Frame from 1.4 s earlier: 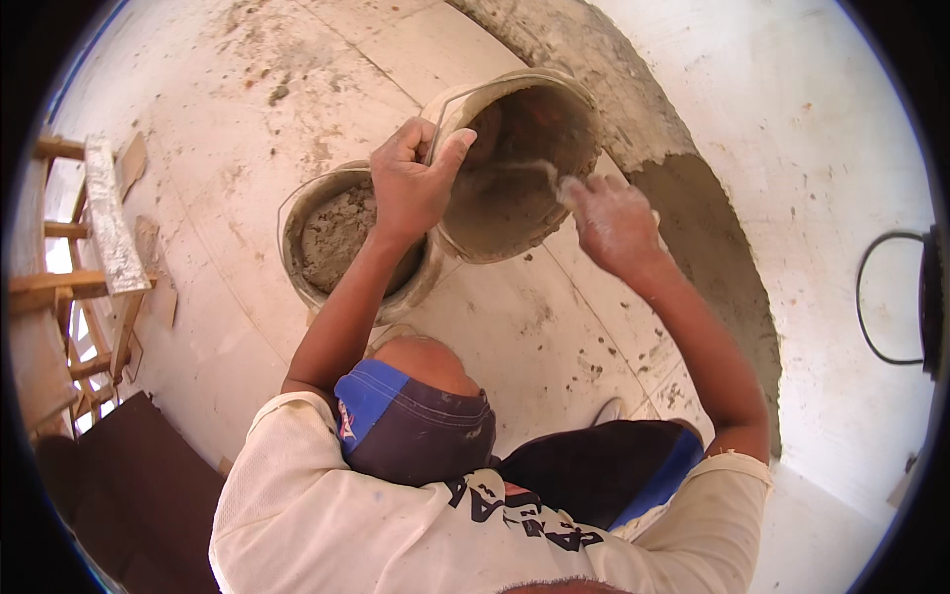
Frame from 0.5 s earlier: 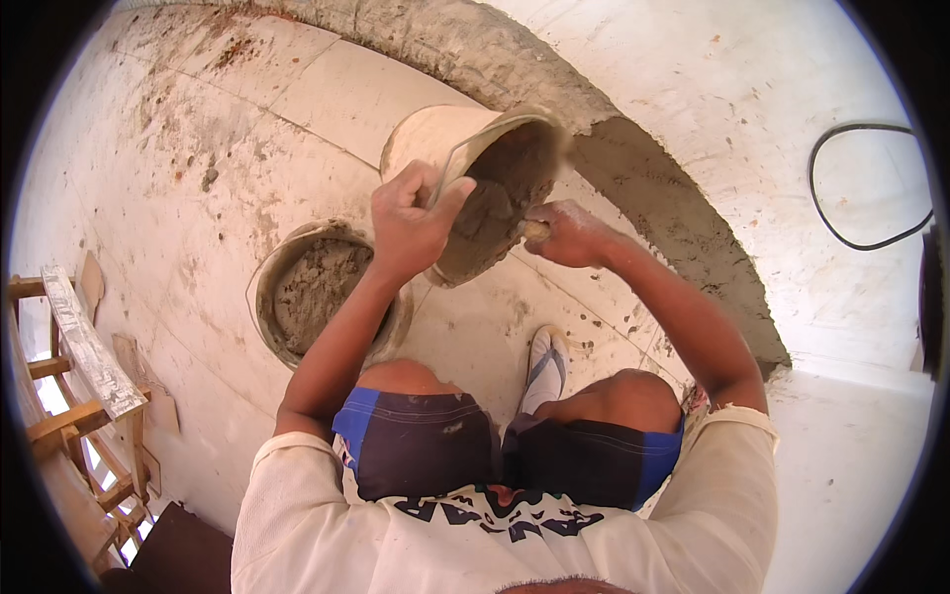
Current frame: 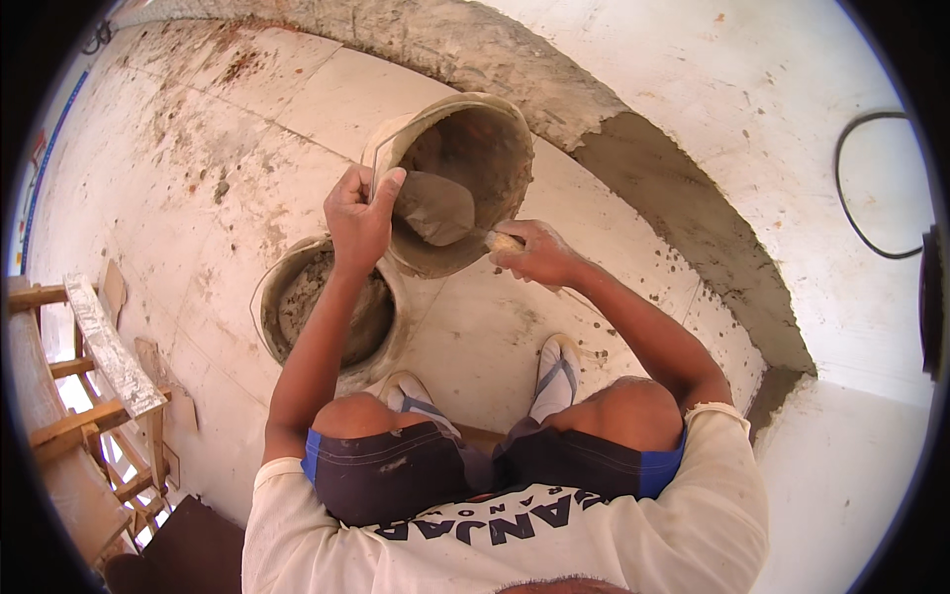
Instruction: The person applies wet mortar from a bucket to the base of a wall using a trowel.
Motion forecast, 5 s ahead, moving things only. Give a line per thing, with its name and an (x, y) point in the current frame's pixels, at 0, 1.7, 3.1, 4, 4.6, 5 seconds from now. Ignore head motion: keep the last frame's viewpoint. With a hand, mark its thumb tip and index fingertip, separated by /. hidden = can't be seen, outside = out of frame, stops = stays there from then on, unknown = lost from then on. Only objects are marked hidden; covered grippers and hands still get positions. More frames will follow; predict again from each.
metal trowel with wooden handle: (453, 217) (595, 162) (599, 169) (578, 151) (562, 172) (492, 282)
nearly empty mortar-stained bucket: (453, 183) (246, 218) stops
bucket filled with wet mortar: (327, 309) (327, 309) (356, 287) (414, 253) (420, 251) (450, 241)
left hand: (397, 170)/(373, 200) (234, 311)/(261, 312) (283, 256)/(304, 278) (343, 219)/(346, 241) (333, 229)/(342, 236) (379, 206)/(385, 233)
right hand: (496, 261)/(496, 247) (602, 202)/(615, 190) (614, 202)/(625, 196) (591, 188)/(604, 180) (593, 230)/(601, 207) (509, 276)/(511, 256)

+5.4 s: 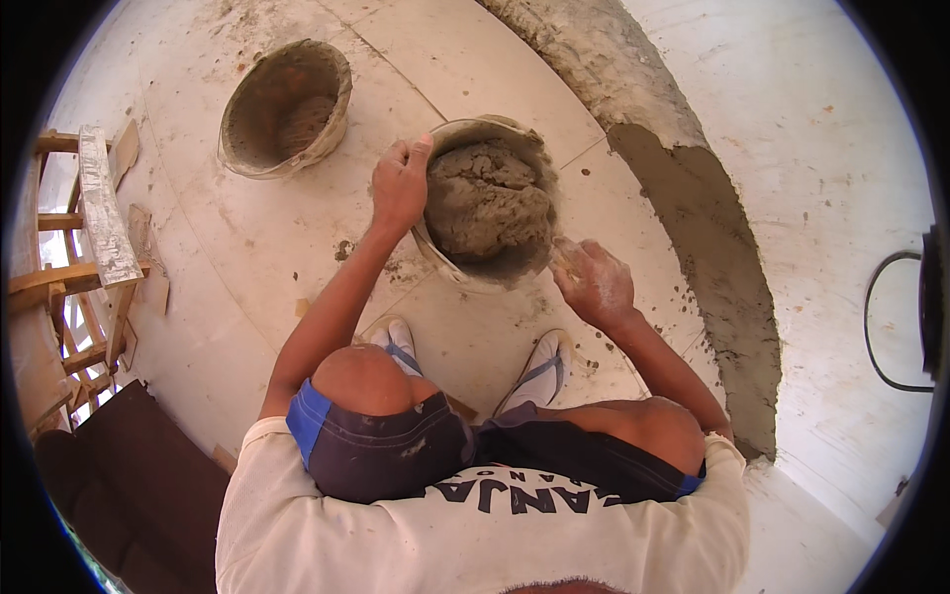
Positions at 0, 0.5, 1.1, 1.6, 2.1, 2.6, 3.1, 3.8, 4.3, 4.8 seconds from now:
metal trowel with wooden handle: (531, 242) (514, 222) (522, 257) (502, 193) (500, 250) (496, 248) (696, 180) (682, 155) (730, 214) (693, 149)
bucket filled with wet mortar: (485, 202) (486, 200) (492, 206) (463, 208) (462, 208) (442, 208) (418, 215) (405, 216) stops
left hand: (425, 136)/(421, 168) (423, 136)/(420, 168) (440, 143)/(432, 174) (386, 157)/(391, 185) (398, 152)/(396, 187) (362, 158)/(374, 162) (327, 177)/(343, 176) (309, 183)/(328, 183) stops
right hand: (559, 270)/(564, 249) (565, 265)/(567, 238) (543, 283)/(545, 259) (554, 259)/(557, 229) (555, 277)/(557, 263) (554, 292)/(561, 269) (716, 216)/(709, 222) (669, 197)/(685, 200) (719, 248)/(730, 254) (681, 190)/(694, 194)

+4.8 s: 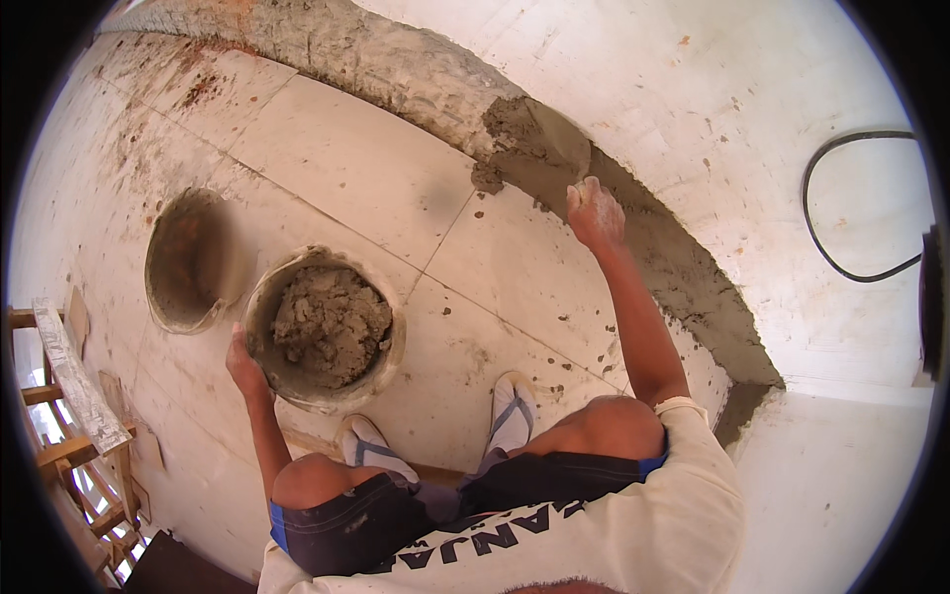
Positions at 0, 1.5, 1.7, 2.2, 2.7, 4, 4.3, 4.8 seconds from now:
metal trowel with wooden handle: (567, 146) (570, 146) (585, 158) (588, 172) (624, 186) (546, 167) (534, 169) (550, 215)
left hand: (234, 328)/(250, 321) (234, 331)/(250, 325) (232, 332)/(249, 325) (140, 460)/(94, 351) outside (248, 282)/(231, 271) (244, 288)/(225, 279) (251, 284)/(235, 279)
right hand: (570, 192)/(586, 189) (571, 190)/(587, 189) (582, 206)/(598, 201) (584, 207)/(600, 201) (613, 231)/(630, 227) (555, 203)/(565, 204) (540, 200)/(555, 204) (556, 259)/(568, 254)

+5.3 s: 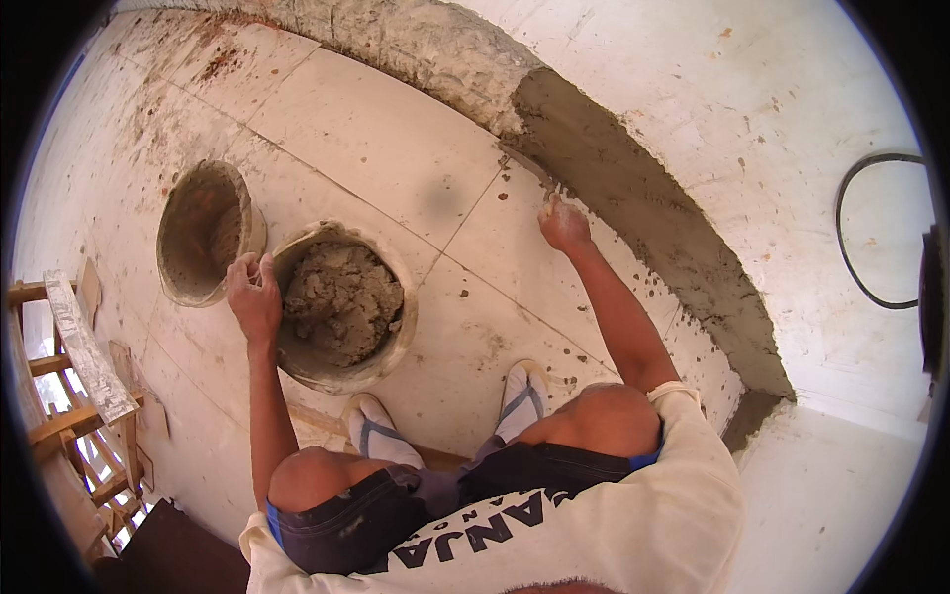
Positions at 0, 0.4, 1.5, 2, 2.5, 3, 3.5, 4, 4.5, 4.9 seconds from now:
metal trowel with wooden handle: (531, 168) (525, 149) (560, 140) (570, 167) (576, 164) (614, 169) (670, 199) (395, 269) (324, 247) (331, 203)
left hand: (265, 258)/(254, 257) (262, 258)/(254, 260) (256, 259)/(247, 257) (367, 243)/(366, 191) (804, 551)/(809, 501) (805, 485)/(813, 446) (450, 241)/(442, 206) (194, 191)/(183, 180) (170, 203)/(165, 203) (149, 246)/(151, 244)
right hand: (541, 212)/(554, 202) (538, 185)/(551, 179) (561, 174)/(574, 172) (572, 217)/(587, 208) (578, 206)/(592, 200) (615, 211)/(626, 209) (667, 238)/(681, 236) (461, 317)/(471, 302) (373, 310)/(392, 288) (365, 271)/(387, 249)

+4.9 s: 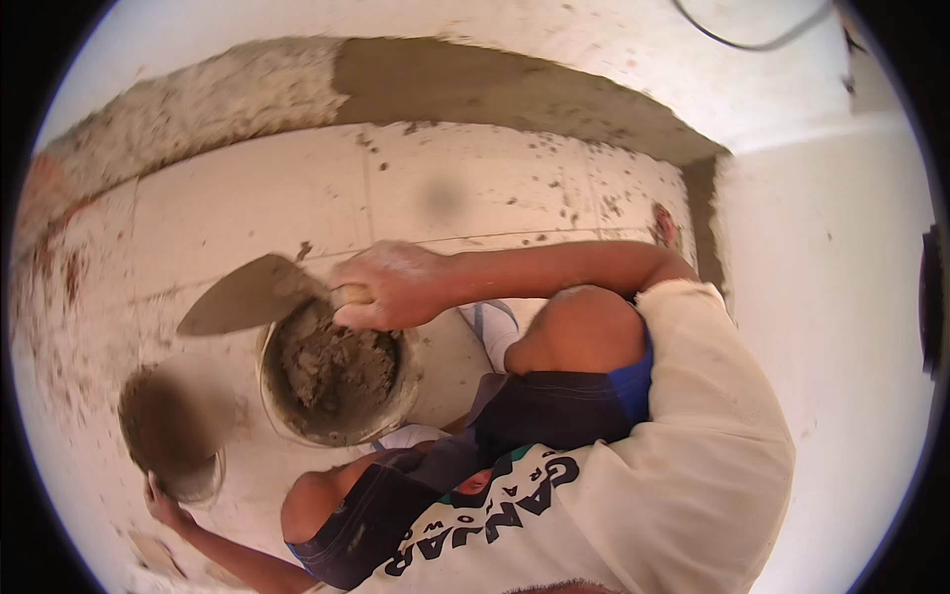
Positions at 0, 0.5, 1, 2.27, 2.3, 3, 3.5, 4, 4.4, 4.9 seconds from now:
metal trowel with wooden handle: (267, 297) (298, 266) (326, 255) (321, 288) (318, 271) (313, 333) (329, 252) (353, 327) (322, 330) (345, 341)
bucket filled with wet mortar: (340, 368) (340, 368) (320, 358) (286, 368) (287, 368) (285, 367) (286, 373) (288, 366) stops
left hand: (150, 477)/(149, 473) (246, 456)/(246, 442) (253, 374)/(269, 388) (219, 358)/(243, 386) (219, 358)/(244, 386) (212, 360)/(240, 385) (212, 364)/(240, 388) (216, 352)/(242, 380) (212, 357)/(240, 383) (219, 353)/(248, 380)
right hand: (342, 323)/(338, 292) (381, 286)/(367, 259) (393, 248)/(384, 223) (379, 265)/(371, 244) (378, 259)/(371, 237) (374, 296)/(354, 291) (402, 249)/(389, 227) (389, 316)/(372, 306) (388, 295)/(370, 277) (387, 309)/(382, 291)

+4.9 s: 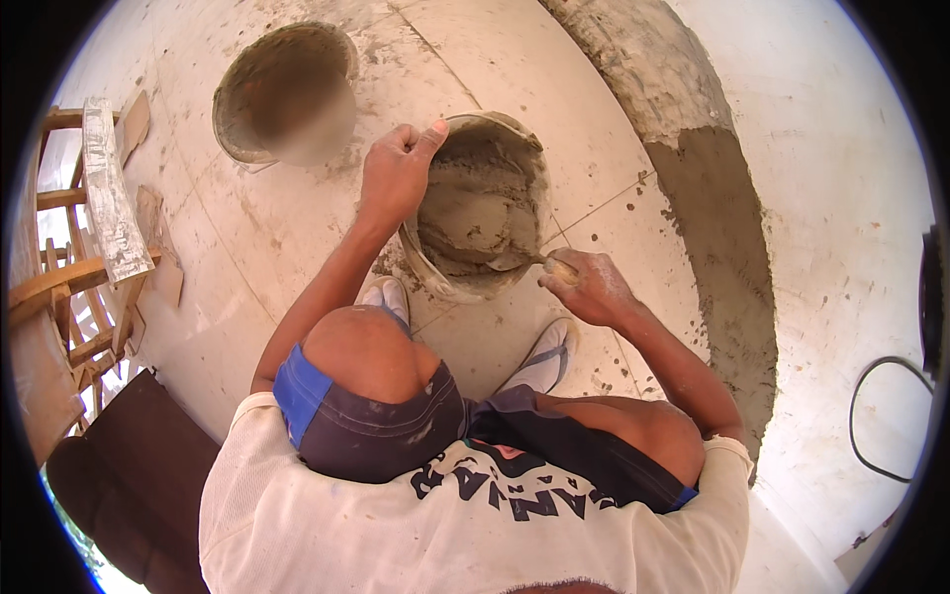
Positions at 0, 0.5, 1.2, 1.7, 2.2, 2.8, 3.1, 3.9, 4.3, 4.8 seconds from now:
metal trowel with wooden handle: (497, 249) (512, 226) (656, 168) (657, 154) (699, 190) (644, 157) (665, 166) (630, 189) (543, 237) (529, 203)
bucket filled with wet mortar: (473, 203) (453, 201) (450, 203) (448, 203) (447, 205) (443, 204) (446, 204) (465, 203) (487, 210) (480, 203)
left hand: (441, 124)/(419, 164) (380, 127)/(390, 145) (375, 128)/(383, 145) (374, 130)/(385, 141) (366, 135)/(380, 144) (362, 133)/(377, 144) (365, 133)/(380, 143) (407, 128)/(394, 162) (468, 132)/(441, 166) (443, 124)/(420, 162)
right hand: (552, 277)/(558, 265) (572, 277)/(580, 257) (677, 217)/(681, 215) (650, 193)/(665, 193) (691, 228)/(702, 231) (637, 194)/(653, 192) (660, 204)/(675, 202) (672, 257)/(684, 241) (583, 271)/(589, 255) (578, 246)/(584, 227)

